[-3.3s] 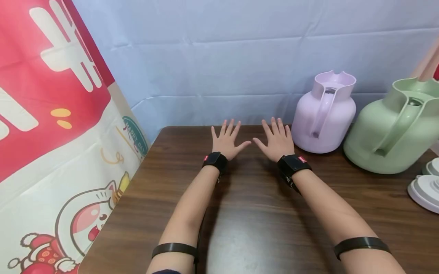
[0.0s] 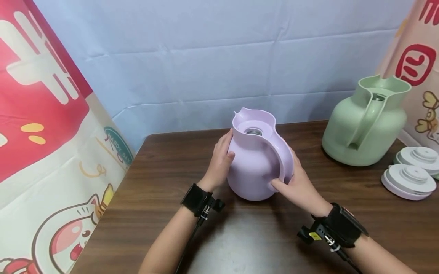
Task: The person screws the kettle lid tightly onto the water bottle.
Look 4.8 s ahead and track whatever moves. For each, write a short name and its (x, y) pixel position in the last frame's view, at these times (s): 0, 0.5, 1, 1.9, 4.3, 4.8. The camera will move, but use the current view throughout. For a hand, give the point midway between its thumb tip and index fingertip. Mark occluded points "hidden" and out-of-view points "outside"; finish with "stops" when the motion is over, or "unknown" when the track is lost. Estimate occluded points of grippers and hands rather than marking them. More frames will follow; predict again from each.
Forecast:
purple thermos kettle: (256, 159) (253, 163) (250, 168) (251, 186) stops
purple and white kettle lid: (408, 182) (408, 182) (408, 182) (408, 182) hidden (403, 161)
left hand: (238, 140) (236, 146) (242, 151) (244, 167) stops
right hand: (279, 160) (283, 165) (284, 158) (290, 169) unknown

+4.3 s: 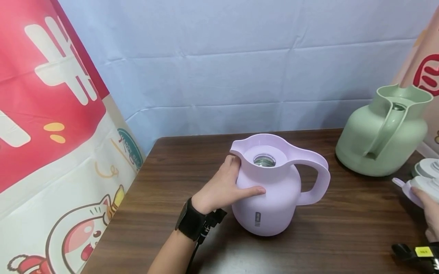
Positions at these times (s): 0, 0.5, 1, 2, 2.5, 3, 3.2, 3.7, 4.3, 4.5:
purple and white kettle lid: hidden (425, 172) (414, 140) (362, 116) (334, 113) (309, 121) (301, 124) (282, 134) (275, 139) (272, 141)

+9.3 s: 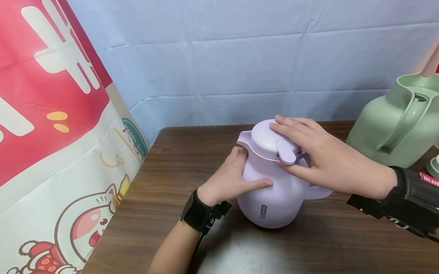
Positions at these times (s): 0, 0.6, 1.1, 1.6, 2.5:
right hand: (281, 145) (289, 143) (294, 141) (294, 144) (288, 147)

